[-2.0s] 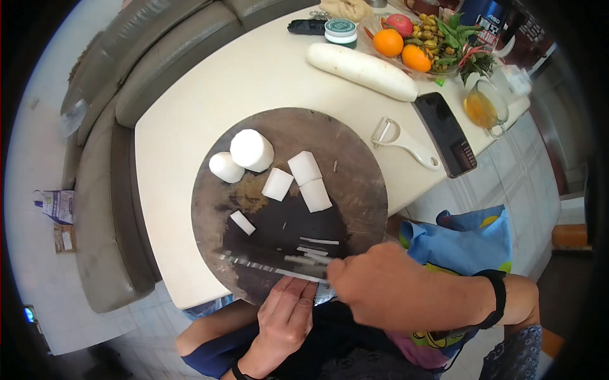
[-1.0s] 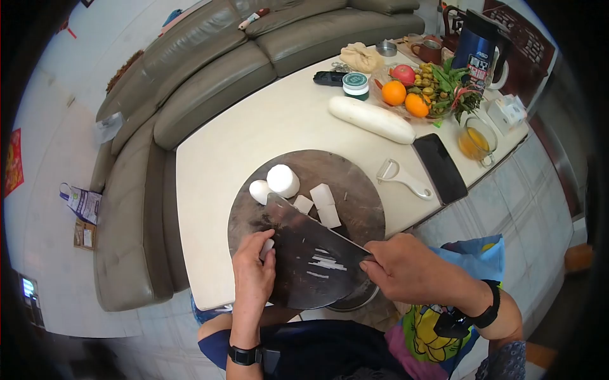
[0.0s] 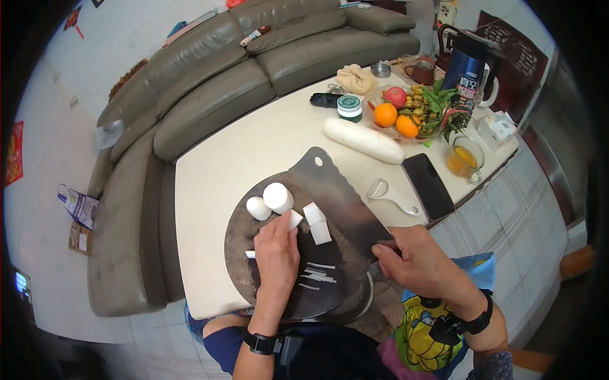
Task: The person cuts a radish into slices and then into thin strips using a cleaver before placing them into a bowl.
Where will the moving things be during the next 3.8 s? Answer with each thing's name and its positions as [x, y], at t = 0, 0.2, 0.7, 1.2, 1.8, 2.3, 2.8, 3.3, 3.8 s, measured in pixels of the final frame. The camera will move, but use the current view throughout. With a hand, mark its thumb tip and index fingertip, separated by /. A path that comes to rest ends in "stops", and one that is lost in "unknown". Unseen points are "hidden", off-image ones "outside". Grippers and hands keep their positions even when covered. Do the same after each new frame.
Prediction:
steel cleaver with black handle: [344, 202] [351, 198] [331, 222] [327, 224] [339, 285] [326, 349] [381, 336] [406, 310] [440, 292]
bunch of thin radish strips: [318, 275] [318, 275] [318, 275] [318, 275] [312, 278] [310, 326] [321, 317] hidden hidden
square radish block: [294, 219] [284, 224] [274, 226] stops
left hand: [293, 232]/[289, 213] [282, 234]/[278, 215] [270, 243]/[298, 232] [270, 257]/[290, 249] [282, 330]/[292, 322] [282, 320]/[294, 316] [302, 307]/[315, 306] [309, 295]/[310, 293] [316, 299]/[316, 298]
right hand: [375, 251]/[387, 255] [380, 247]/[392, 252] [364, 264]/[375, 282] [356, 268]/[365, 283] [390, 316]/[388, 313] [363, 367]/[364, 363] [397, 367]/[402, 376] [417, 345]/[421, 357] [440, 337]/[439, 346]

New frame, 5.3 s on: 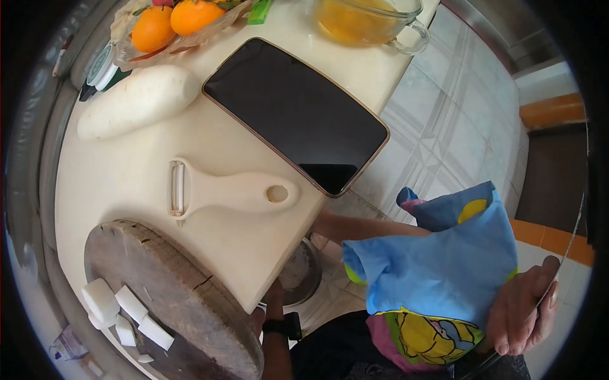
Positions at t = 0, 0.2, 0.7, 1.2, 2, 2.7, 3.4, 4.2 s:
steel cleaver with black handle: [577, 223] [578, 227] [559, 233] [559, 302] outside outside outside outside
small narrow radish piece: [146, 358] [146, 358] [146, 358] [146, 358] [149, 360] outside [217, 370] [223, 367]
left hand: [272, 274]/[263, 265] [282, 279]/[274, 270] [273, 287]/[267, 282] [272, 294]/[262, 281] outside/[131, 373] outside outside outside
right hand: [560, 273]/[546, 281] [561, 278]/[546, 289] [547, 298]/[533, 279] [524, 353]/[504, 359] outside outside outside outside

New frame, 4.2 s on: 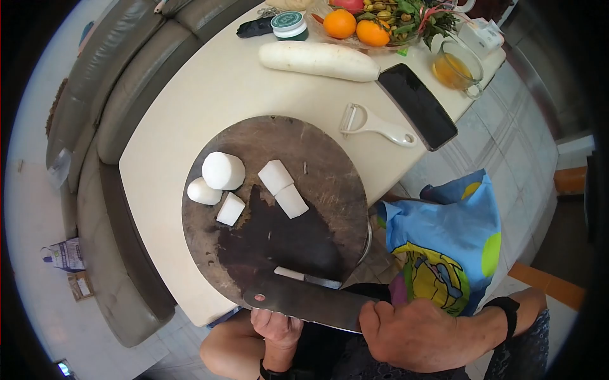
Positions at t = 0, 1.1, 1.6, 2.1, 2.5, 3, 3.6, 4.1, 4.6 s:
steel cleaver with black handle: [314, 304] [278, 264] [297, 298] [292, 299] [266, 284] [283, 291] [298, 299] [275, 286] [281, 249]
right hand: [383, 331]/[374, 307] [347, 304]/[347, 295] [367, 330]/[365, 317] [358, 332]/[355, 313] [326, 322]/[323, 308] [357, 325]/[358, 319] [368, 330]/[367, 319] [336, 323]/[337, 312] [340, 283]/[348, 278]

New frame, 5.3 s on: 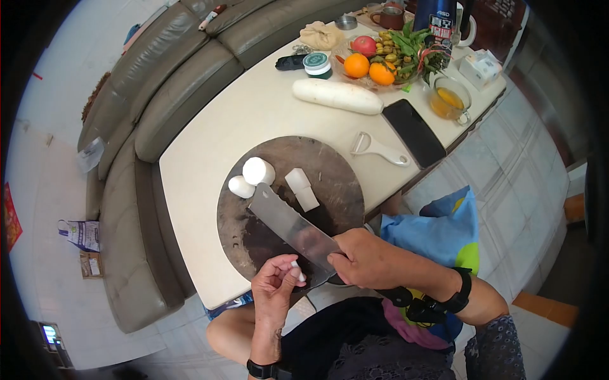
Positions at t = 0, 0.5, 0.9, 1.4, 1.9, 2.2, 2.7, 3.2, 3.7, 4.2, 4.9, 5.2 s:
steel cleaver with black handle: [297, 228] [300, 236] [313, 269] [313, 284] [296, 250] [297, 232] [318, 229] [326, 271] [313, 283] [311, 286] [288, 274] [296, 277]
left hand: [298, 268]/[296, 259] [290, 272]/[286, 264] [300, 278]/[297, 273] [294, 285]/[295, 277] [298, 272]/[296, 269] [281, 261]/[274, 238] [294, 247]/[297, 240] [293, 274]/[292, 271] [299, 284]/[300, 279] stops
right hand: [333, 262]/[345, 264] [337, 269]/[346, 266] [363, 310]/[364, 299] [367, 325]/[365, 309] [338, 293]/[343, 286] [331, 273]/[339, 288] [351, 277]/[360, 290] [365, 307]/[371, 299] [369, 321]/[368, 307] [364, 318]/[362, 299] [338, 310]/[339, 299] [348, 315]/[346, 300]

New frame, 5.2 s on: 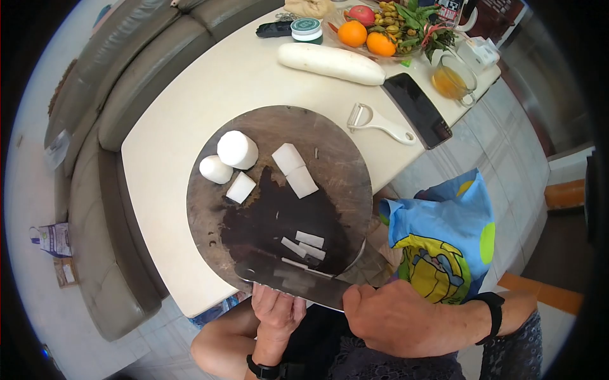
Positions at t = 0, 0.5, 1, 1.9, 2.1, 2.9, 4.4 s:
steel cleaver with black handle: [297, 281] [276, 248] [277, 245] [306, 258] [322, 270] [321, 302] [327, 260]
small narrow radish piece: [294, 263] [297, 266] [293, 272] [287, 284] [282, 284] [282, 279] [294, 268]
left hand: [296, 287]/[297, 277] [297, 276]/[295, 274] [261, 274]/[270, 248] [277, 277]/[270, 277] [275, 289]/[269, 286] [289, 298]/[287, 290] [301, 284]/[296, 274]
right hand: [366, 321]/[364, 305] [338, 283]/[341, 271] [333, 287]/[343, 299] [359, 297]/[368, 297] [372, 309]/[380, 303] [367, 337]/[369, 320] [377, 301]/[384, 298]

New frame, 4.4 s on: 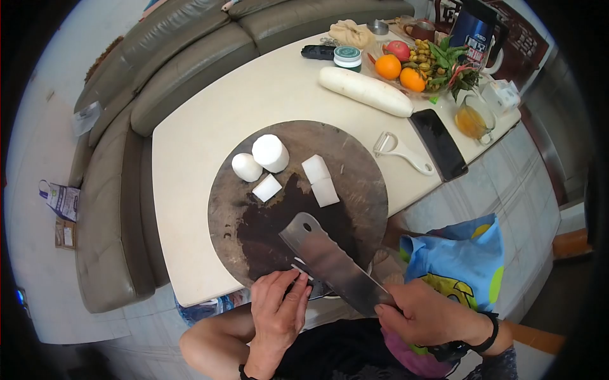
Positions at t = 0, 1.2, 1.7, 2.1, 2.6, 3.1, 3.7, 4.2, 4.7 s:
steel cleaver with black handle: [338, 266] [335, 293] [302, 289] [316, 260] [333, 249] [339, 253] [335, 280] [304, 263] [301, 256]
small narrow radish piece: [303, 272] [302, 273] [301, 279] [301, 284] [298, 282] [309, 266] stops
left hand: [306, 290]/[304, 277] [304, 293]/[302, 281] [303, 302]/[300, 290] [301, 293]/[298, 282] [305, 284]/[298, 278] [311, 285]/[309, 268] stops
right hand: [380, 313]/[386, 312] [372, 340]/[379, 326] [352, 337]/[352, 324] [363, 323]/[370, 310] [370, 300]/[379, 300] [382, 299]/[387, 298] [397, 318]/[397, 307] [367, 307]/[365, 295] [367, 305]/[368, 293]

